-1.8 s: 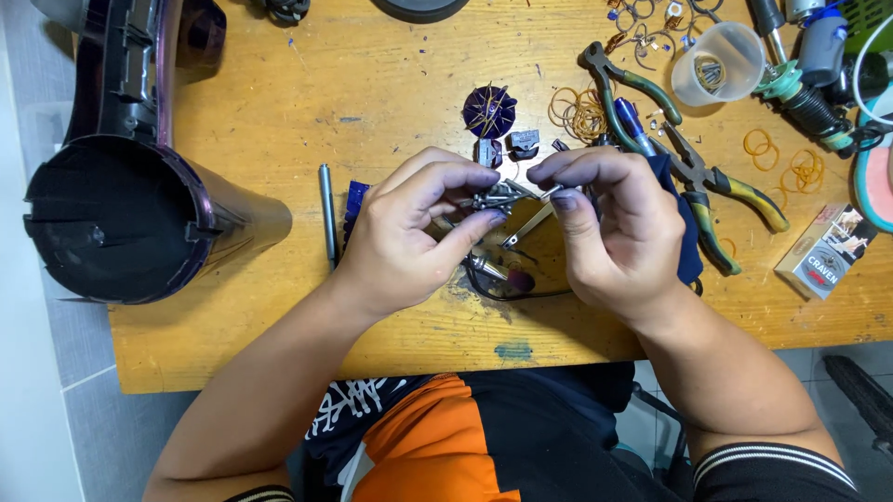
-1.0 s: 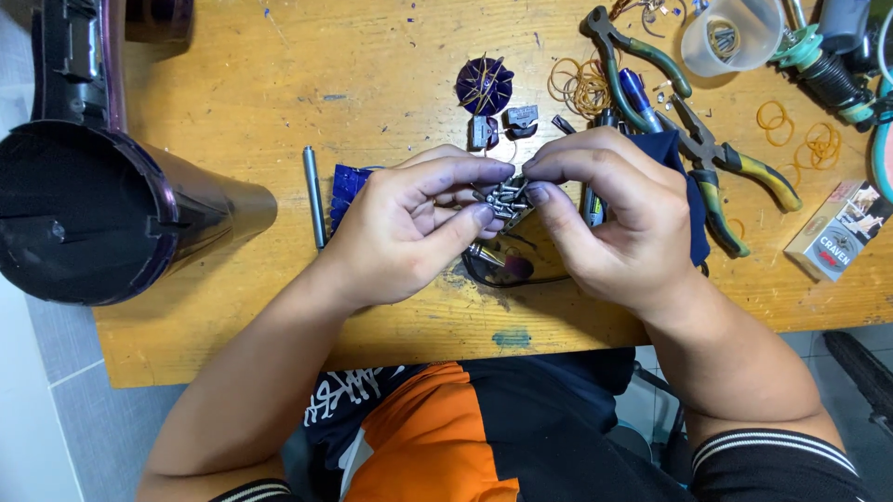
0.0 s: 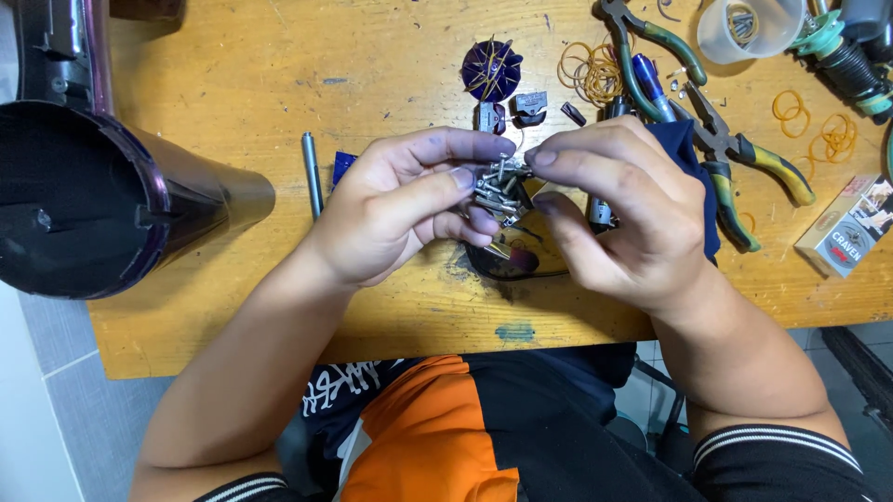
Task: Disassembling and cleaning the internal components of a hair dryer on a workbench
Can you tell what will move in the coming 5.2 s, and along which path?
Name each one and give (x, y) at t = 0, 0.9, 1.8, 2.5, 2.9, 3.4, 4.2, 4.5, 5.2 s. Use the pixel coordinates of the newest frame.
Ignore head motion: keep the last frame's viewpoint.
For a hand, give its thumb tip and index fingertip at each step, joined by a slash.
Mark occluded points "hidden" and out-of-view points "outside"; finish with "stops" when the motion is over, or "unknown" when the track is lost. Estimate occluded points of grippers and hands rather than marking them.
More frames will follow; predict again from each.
bunch of metal screws: (500, 190) (496, 172) (503, 184) (499, 179) (498, 165) (518, 192) (523, 187) (519, 180) (511, 184)
left hand: (469, 181)/(502, 148) (487, 208)/(509, 139) (491, 218)/(511, 154) (495, 214)/(515, 150) (491, 201)/(499, 127) (495, 207)/(494, 177) (499, 202)/(496, 170) (496, 197)/(497, 163) (489, 204)/(489, 184)
right hand: (544, 194)/(540, 169) (528, 206)/(507, 195) (541, 196)/(511, 203) (517, 204)/(514, 185) (540, 189)/(549, 122) (526, 203)/(533, 153) (528, 209)/(551, 157) (524, 204)/(550, 149) (515, 207)/(535, 159)

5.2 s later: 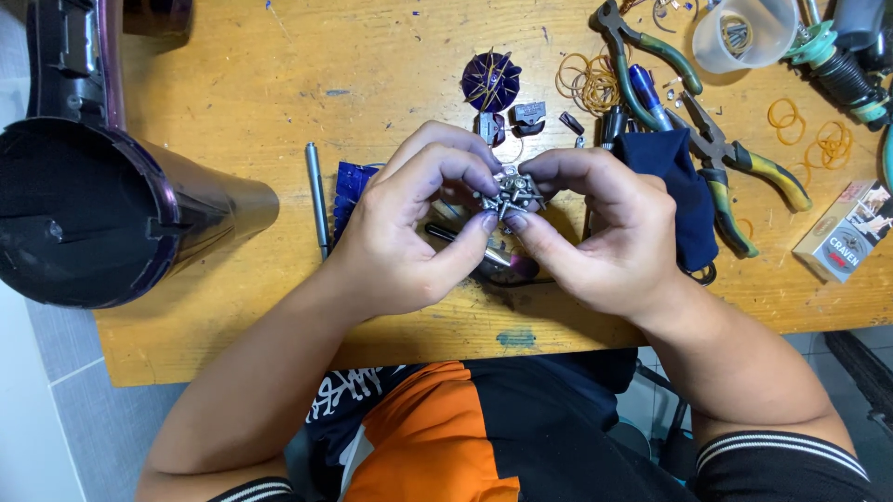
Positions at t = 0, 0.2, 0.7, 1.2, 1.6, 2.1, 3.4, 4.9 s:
bunch of metal screws: (511, 194) (511, 191) (521, 196) (520, 202) (520, 201) (509, 196) (487, 162) (499, 172)
left hand: (489, 213)/(489, 194) (480, 217)/(489, 167) (497, 204)/(489, 190) (497, 213)/(506, 175) (487, 229)/(506, 174) (505, 221)/(503, 167) (457, 154)/(490, 129) (490, 204)/(501, 154)
right hand: (515, 215)/(535, 169) (518, 212)/(540, 167) (525, 210)/(549, 172) (530, 212)/(564, 188) (530, 213)/(568, 193) (558, 209)/(547, 191) (539, 202)/(541, 186) (543, 189)/(531, 172)

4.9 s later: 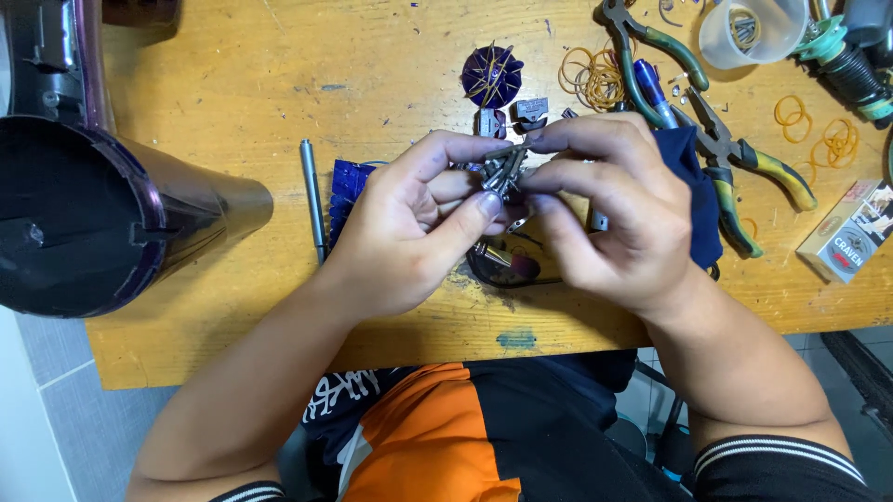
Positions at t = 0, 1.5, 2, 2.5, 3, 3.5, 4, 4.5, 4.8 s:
bunch of metal screws: (502, 172) (413, 126) stops
dark blue cloth: (688, 179) (688, 179) (688, 179) (795, 169) (804, 129) stops
black marker pen: (600, 202) (600, 202) (600, 202) (600, 202) (636, 167) (692, 180) (673, 214) (673, 214) hidden
left hand: (493, 205)/(504, 153) (460, 173)/(474, 149) (499, 218)/(505, 213) (474, 212)/(473, 222) (467, 190)/(461, 208) (400, 132)/(406, 144) (405, 122)/(405, 131) (527, 293)/(528, 294) (512, 314)/(493, 310)
right hand: (548, 191)/(535, 172) (551, 158)/(555, 150) (565, 214)/(560, 179) (861, 184)/(850, 157) (581, 221)/(601, 190) (707, 205)/(719, 175) (532, 291)/(535, 258) (707, 176)/(713, 148) (633, 172)/(630, 140)

